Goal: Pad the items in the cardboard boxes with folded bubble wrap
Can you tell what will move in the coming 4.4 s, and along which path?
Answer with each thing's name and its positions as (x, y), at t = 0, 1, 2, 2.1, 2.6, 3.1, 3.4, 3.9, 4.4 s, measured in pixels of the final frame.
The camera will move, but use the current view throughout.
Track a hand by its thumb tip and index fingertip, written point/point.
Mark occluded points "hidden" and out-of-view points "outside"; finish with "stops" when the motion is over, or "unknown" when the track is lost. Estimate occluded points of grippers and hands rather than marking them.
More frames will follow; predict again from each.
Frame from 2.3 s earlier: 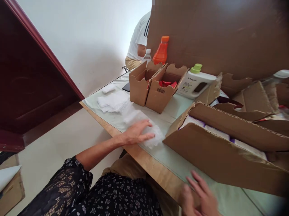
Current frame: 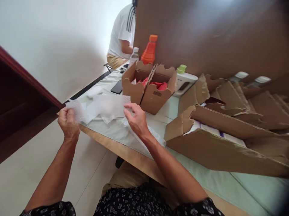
bubble wrap strip: (100, 108) (215, 192) (210, 191) (209, 189) outside outside (227, 130) (228, 140) (232, 140)
cardboard box with purple-white packs: (221, 144) (221, 144) (221, 144) (221, 144) (221, 144) (221, 144) (221, 144) (221, 144) (221, 150)
left hand: (77, 109)/(78, 110) (204, 201)/(213, 200) (188, 185)/(194, 180) (186, 180)/(191, 173) (190, 184)/(189, 186) (234, 133)/(228, 130) (204, 112)/(199, 112) (199, 124)/(198, 119) (203, 145)/(186, 129)
right hand: (125, 113)/(123, 110) (231, 203)/(224, 192) (255, 215)/(248, 204) (243, 200)/(242, 190) outside outside (261, 140)/(271, 146) (272, 148)/(281, 152) (272, 172)/(264, 146)

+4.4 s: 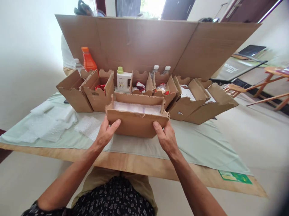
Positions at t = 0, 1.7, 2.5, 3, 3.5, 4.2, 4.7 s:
bubble wrap strip: (137, 109) hidden (138, 121) (172, 133) (219, 112) (206, 99) (201, 95)
cardboard box with purple-white packs: (137, 118) hidden (135, 129) (174, 141) (214, 118) (204, 108) (201, 104)
cardboard box with maroon-white packets: (141, 84) (137, 90) (116, 87) stops
cardboard box with yellow-red snacks: (163, 88) (160, 91) (137, 88) stops
cardboard box with white cartons: (185, 98) (179, 96) (156, 93) stops
cardboard box with white cartons: (212, 103) (204, 97) (180, 93) stops
right hand: (152, 120)/(157, 106) (205, 95)/(201, 103) (185, 116)/(179, 115) (198, 143)/(191, 138) (224, 124)/(217, 120) (201, 121)/(199, 114) (197, 117)/(196, 111)

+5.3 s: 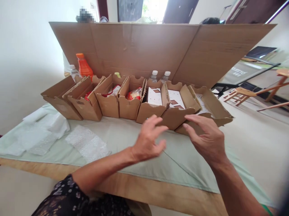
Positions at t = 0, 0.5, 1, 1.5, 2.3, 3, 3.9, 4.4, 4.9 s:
bubble wrap strip: (88, 144) (88, 144) (88, 144) (82, 143) (98, 144) (102, 146) (101, 160) stops
cardboard box with red snack bags: (86, 99) (86, 99) (86, 99) (86, 99) (85, 96) (67, 105) (66, 127) (128, 126) (128, 123)
left hand: (162, 138)/(166, 128) (111, 100)/(113, 101) (106, 106)/(110, 100) (66, 145)/(72, 141) (75, 101)/(80, 94) (56, 116)/(63, 111) (46, 156)/(51, 154) (95, 138)/(91, 122) (109, 134)/(110, 124)
right hand: (184, 122)/(182, 116) (154, 107)/(154, 109) (153, 108)/(154, 105) (105, 154)/(98, 153) (112, 110)/(108, 107) (111, 144)/(110, 135) (96, 133)/(98, 138) (164, 125)/(168, 112) (142, 140)/(145, 134)

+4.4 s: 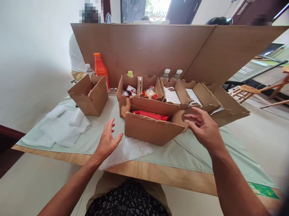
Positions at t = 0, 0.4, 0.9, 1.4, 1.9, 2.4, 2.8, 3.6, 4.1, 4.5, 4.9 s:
bubble wrap strip: (126, 152) (126, 152) (126, 152) (126, 152) (126, 152) (130, 149) (130, 150) (133, 155) (133, 156) (133, 154) (131, 154)
cardboard box with red snack bags: (153, 122) (152, 119) (147, 118) (144, 118) (149, 118) stops
left hand: (120, 133)/(114, 119) (131, 129)/(129, 120) unknown
right hand: (185, 120)/(187, 109) (161, 135)/(162, 129) (157, 137)/(159, 130) (156, 139)/(160, 130) (158, 138)/(160, 129) (158, 137)/(159, 131) (161, 145)/(161, 135) (151, 154)/(148, 149) (137, 157)/(134, 147) (161, 162)/(159, 152) (160, 155)/(155, 149)

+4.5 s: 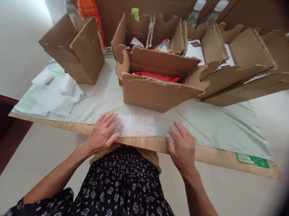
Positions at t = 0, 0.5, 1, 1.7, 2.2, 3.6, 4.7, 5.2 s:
bubble wrap strip: (133, 126) (132, 126) (129, 124) (125, 141) (114, 125) (116, 124) (230, 39) (167, 63)
left hand: (119, 132)/(122, 122) (109, 127)/(112, 120) (108, 122)/(107, 119) (123, 120)/(131, 110) (118, 136)/(119, 125) (115, 126)/(117, 122) (143, 88)/(153, 80) (139, 93)/(149, 93)
right hand: (164, 134)/(163, 125) (163, 128)/(158, 122) (151, 124)/(152, 123) (131, 165)/(128, 152) (135, 144)/(137, 126) (127, 133)/(124, 128) (228, 58)/(221, 55) (163, 74)/(166, 79)

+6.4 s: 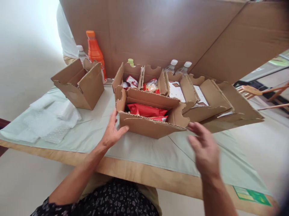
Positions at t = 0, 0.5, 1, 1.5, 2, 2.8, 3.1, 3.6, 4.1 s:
bubble wrap strip: (149, 128) (175, 145) (127, 138) hidden hidden hidden hidden hidden hidden
cardboard box with red snack bags: (151, 115) (222, 150) (164, 134) (82, 122) (95, 100) (101, 82) stops
cardboard box with red and pink packets: (80, 84) (80, 84) (80, 84) (80, 84) (80, 84) (80, 84) (76, 85) (64, 98) (118, 128)
left hand: (129, 125)/(120, 108) (174, 168)/(161, 125) (131, 156)/(122, 135) (96, 168)/(74, 152) (106, 137)/(97, 120) (96, 139)/(100, 131) (96, 137)/(99, 130) (72, 134)/(68, 129) (76, 143)/(67, 132)

